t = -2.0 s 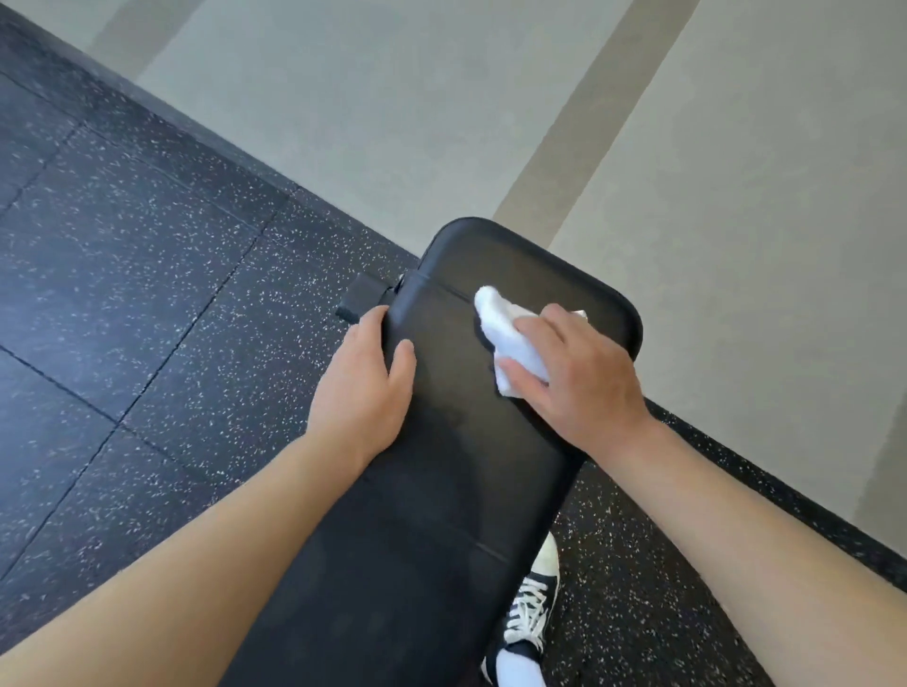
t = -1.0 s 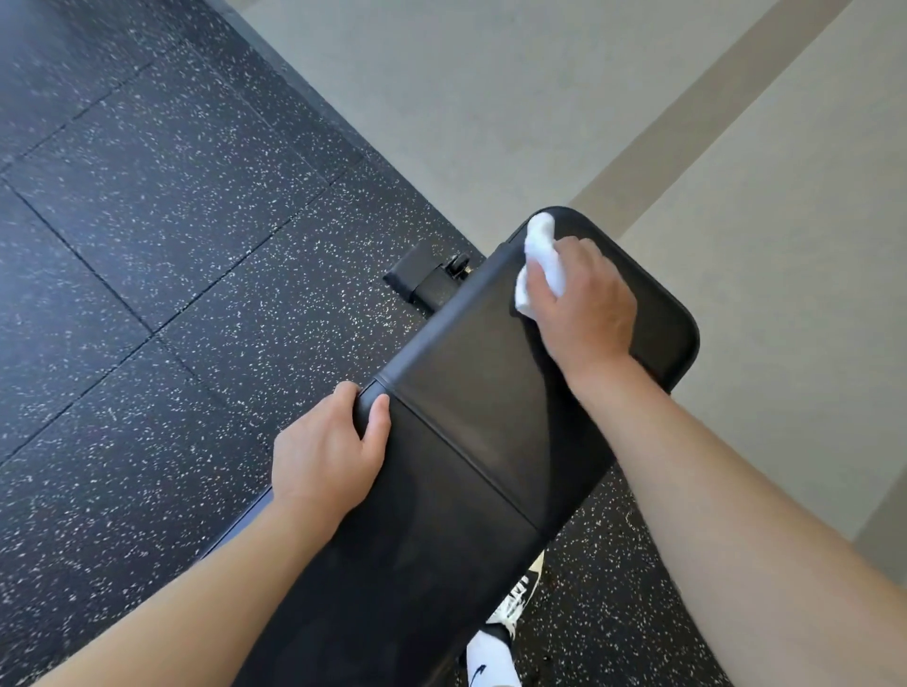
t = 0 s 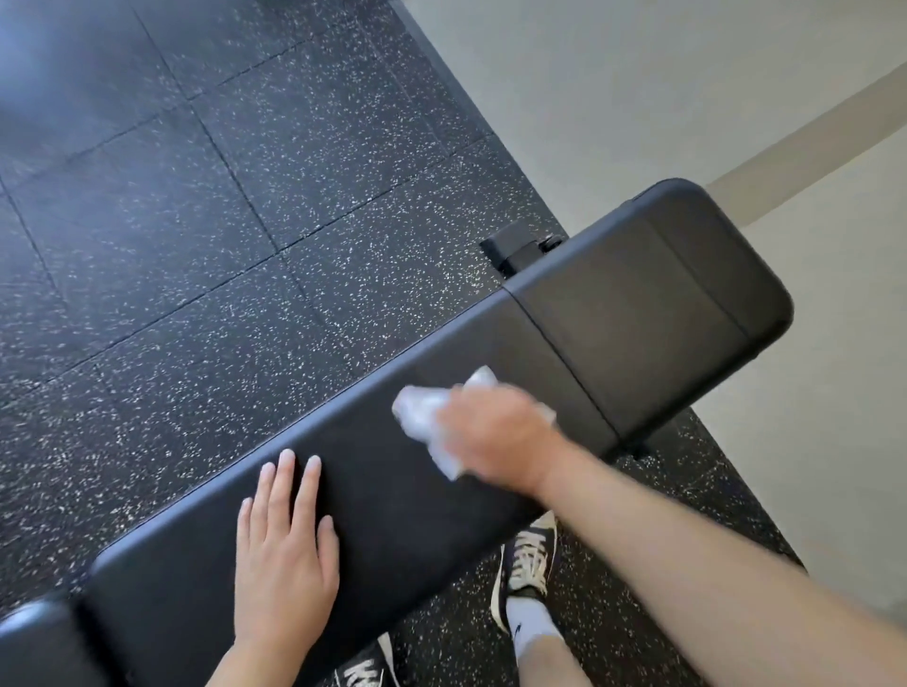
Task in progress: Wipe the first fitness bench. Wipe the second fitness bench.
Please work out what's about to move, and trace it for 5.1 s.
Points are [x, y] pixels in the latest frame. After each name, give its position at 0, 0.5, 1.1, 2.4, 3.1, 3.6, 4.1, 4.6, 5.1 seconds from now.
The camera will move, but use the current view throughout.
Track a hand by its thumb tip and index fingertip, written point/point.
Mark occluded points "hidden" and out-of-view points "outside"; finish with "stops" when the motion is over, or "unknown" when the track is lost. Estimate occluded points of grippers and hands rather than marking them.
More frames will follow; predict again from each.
white cleaning cloth: [437, 416] [332, 478] [274, 617] [165, 619] hidden hidden hidden hidden hidden
left hand: [325, 521]/[311, 466] [263, 644]/[287, 566] outside/[190, 663] outside/[179, 667] unknown
right hand: [456, 416]/[441, 412] [349, 479]/[332, 473] [272, 614]/[297, 614] [149, 623]/[177, 588] unknown

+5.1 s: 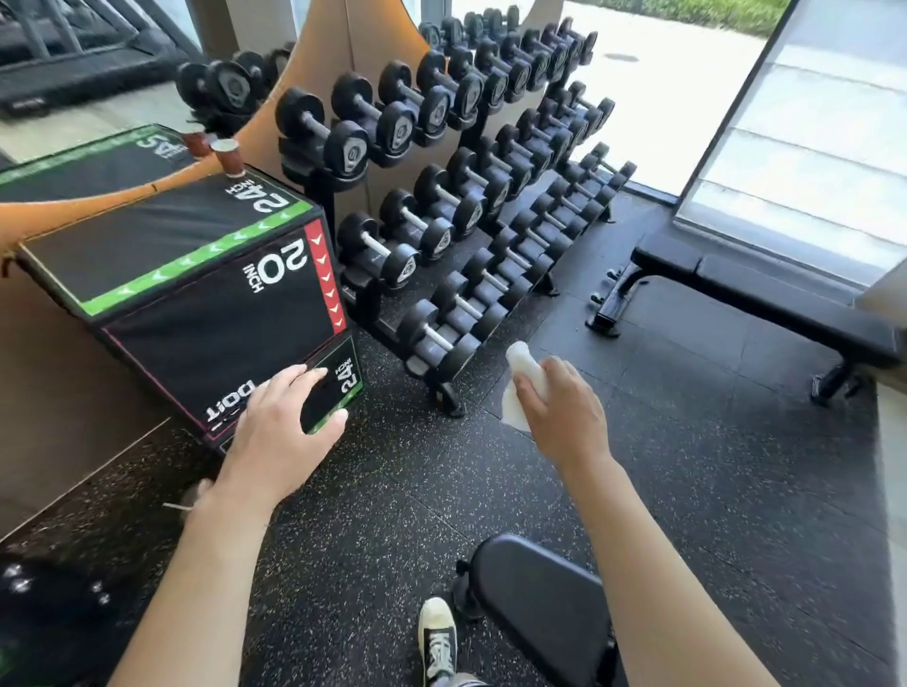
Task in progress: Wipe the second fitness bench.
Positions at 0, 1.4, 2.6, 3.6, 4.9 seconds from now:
white cleaning cloth: [522, 384] [643, 224] [833, 205] [802, 133] [760, 119]
left hand: [340, 411]/[322, 370] [547, 193]/[550, 172] [746, 176]/[748, 159] [752, 119]/[751, 110] [724, 94]/[717, 92]
right hand: [523, 372]/[538, 386] [647, 217]/[652, 233] [838, 199]/[842, 212] [804, 127]/[810, 135] [760, 115]/[764, 121]

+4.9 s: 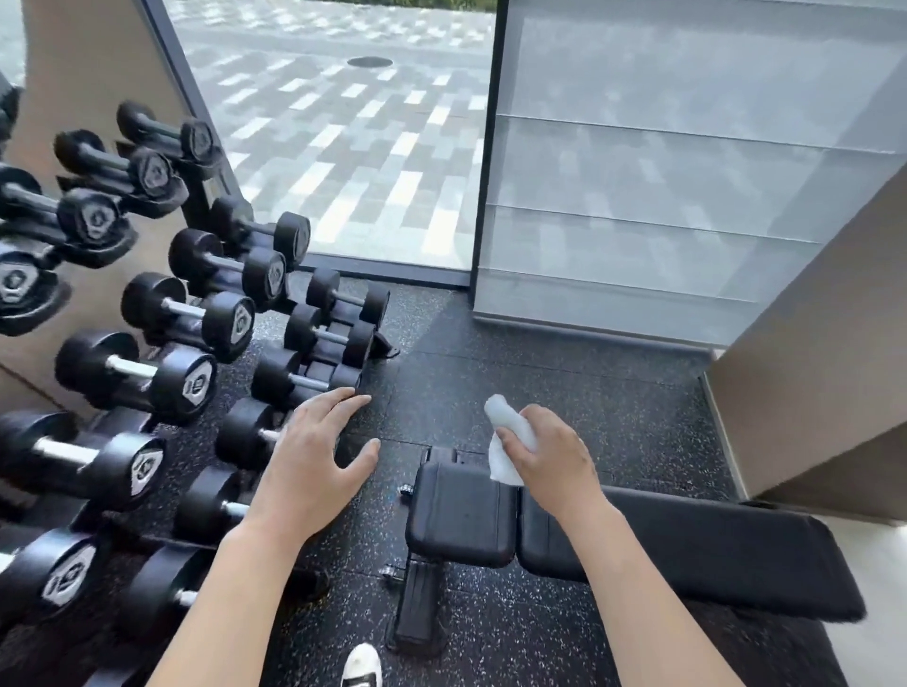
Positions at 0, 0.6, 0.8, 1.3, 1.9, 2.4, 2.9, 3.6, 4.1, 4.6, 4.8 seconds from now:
white cleaning cloth: [509, 438] [480, 442] [465, 458] [422, 455] [419, 486] [422, 523] [455, 473] [466, 469] [430, 461] [454, 495] [432, 458]
left hand: [375, 440]/[367, 396] [407, 434]/[406, 415] [417, 471]/[412, 447] [430, 533]/[409, 498] [429, 544]/[407, 514] [426, 533]/[412, 511] [429, 494]/[421, 474] stops
right hand: [506, 427]/[521, 441] [477, 435]/[487, 444] [463, 455]/[469, 456] [417, 454]/[425, 450] [420, 488]/[426, 488] [424, 528]/[428, 537] [454, 476]/[462, 476] [465, 473]/[471, 473] [427, 463]/[433, 463] [455, 494]/[458, 496] [430, 458]/[437, 457]

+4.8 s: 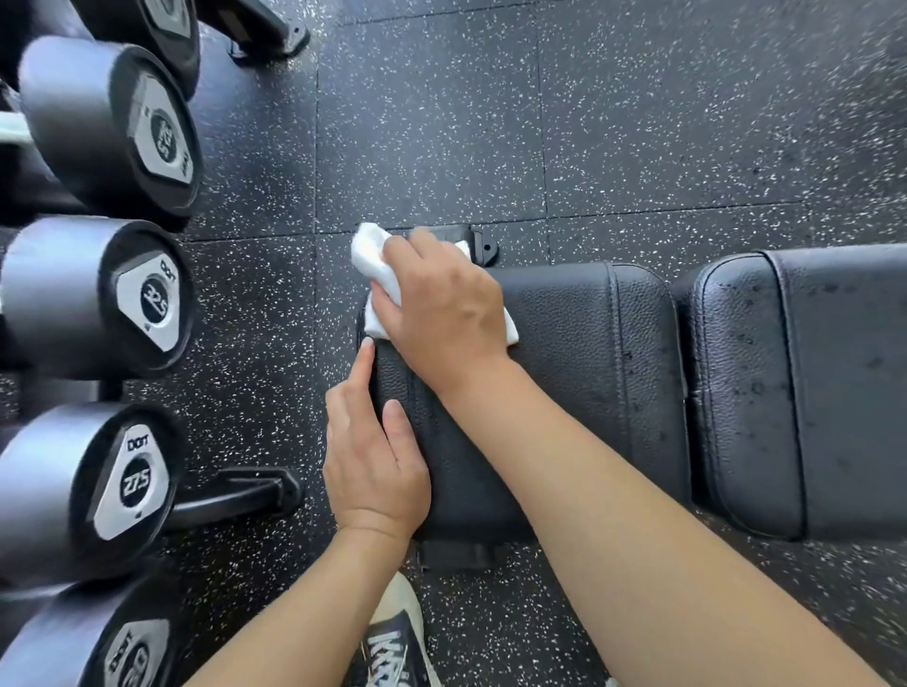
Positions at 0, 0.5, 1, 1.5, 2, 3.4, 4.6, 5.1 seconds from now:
white cleaning cloth: [385, 278] [546, 412] [409, 518] [381, 330] [553, 326] [627, 433] [599, 346] [566, 289]
left hand: [389, 401]/[363, 347] [390, 401]/[366, 343] [363, 493]/[357, 423] [366, 510]/[358, 444] [406, 456]/[402, 396] [485, 343]/[471, 290] stops
right hand: [381, 279]/[401, 273] [548, 416]/[565, 416] [407, 533]/[423, 532] [375, 334]/[394, 317] [547, 326]/[566, 307] [628, 433]/[639, 432] [597, 317]/[623, 344] [564, 266]/[593, 280]

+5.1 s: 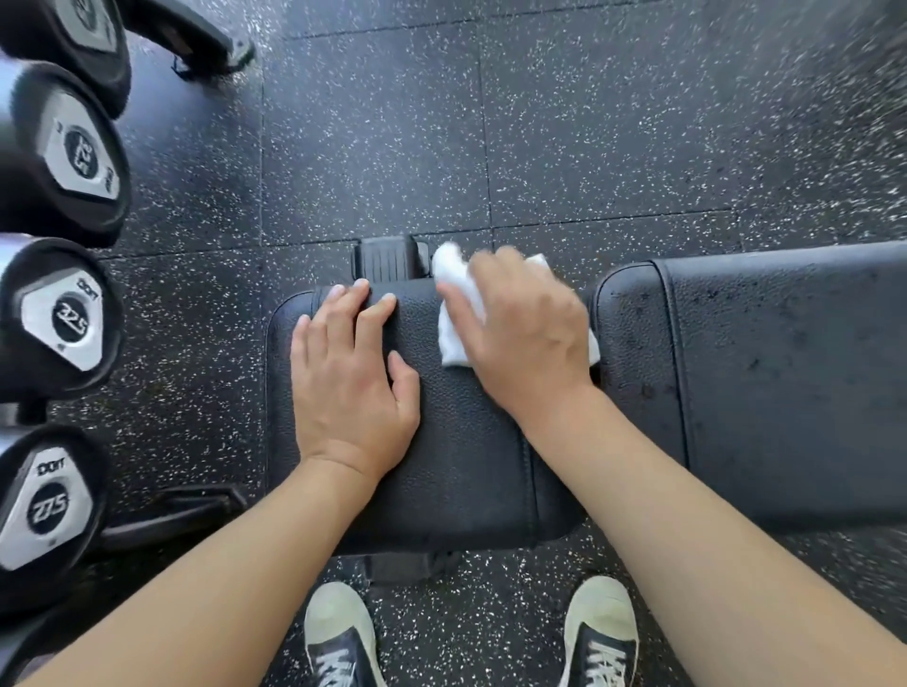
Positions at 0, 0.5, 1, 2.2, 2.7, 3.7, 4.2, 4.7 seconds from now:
white cleaning cloth: [462, 300] [484, 302] [475, 323] [333, 274] [303, 283] [257, 340] [259, 486] [236, 495]
left hand: [392, 355]/[380, 303] [393, 356]/[380, 303] [352, 402]/[350, 338] [355, 422]/[354, 346] [357, 419]/[355, 345] [372, 460]/[363, 385] [397, 597]/[394, 509] [389, 586]/[392, 511]
right hand: [457, 279]/[489, 291] [472, 289]/[505, 295] [461, 346]/[489, 308] [312, 264]/[361, 269] [285, 265]/[313, 282] [222, 324]/[253, 318] [219, 501]/[247, 472] [219, 502]/[245, 470]

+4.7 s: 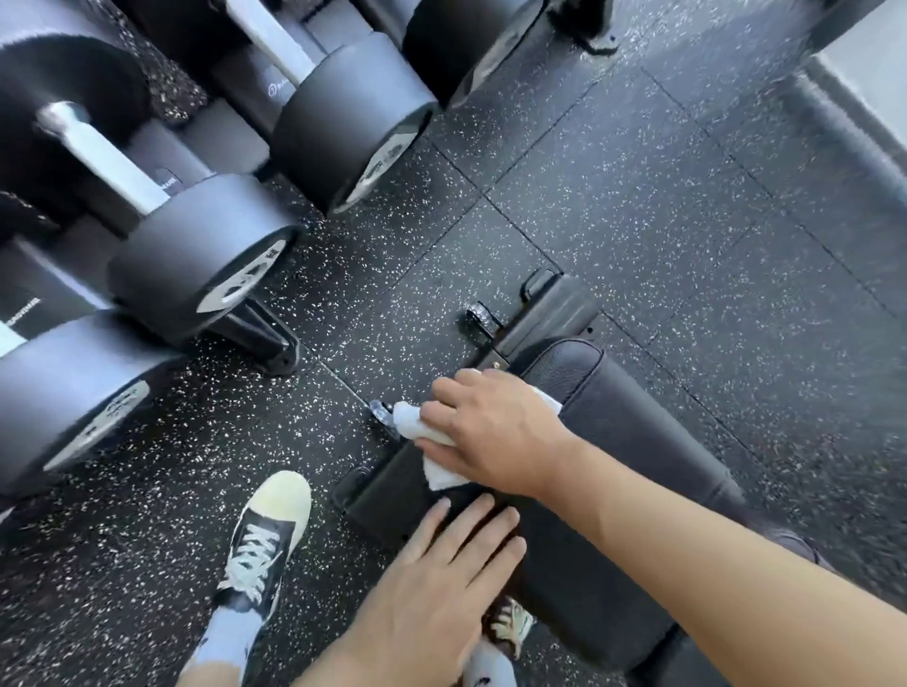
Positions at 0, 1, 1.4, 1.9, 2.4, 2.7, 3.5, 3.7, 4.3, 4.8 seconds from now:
white cleaning cloth: [432, 439] [712, 426] [654, 598] [711, 542] [633, 661] [573, 654] [514, 610] [477, 575] [515, 566] [739, 508]
left hand: [472, 597]/[506, 543] [629, 456]/[663, 417] [639, 458]/[673, 419] [638, 459]/[674, 422] [639, 462]/[678, 429] [639, 462]/[676, 428] [639, 462]/[674, 427] [639, 462]/[677, 428] [637, 458]/[672, 425] [635, 455]/[671, 419]
right hand: [420, 435]/[449, 427] [733, 414]/[725, 433] [664, 600]/[645, 603] [723, 548]/[718, 554] [641, 669]/[630, 674] [580, 666]/[559, 653] [522, 621]/[502, 603] [488, 584]/[473, 572] [513, 570]/[507, 578] [731, 508]/[753, 521]

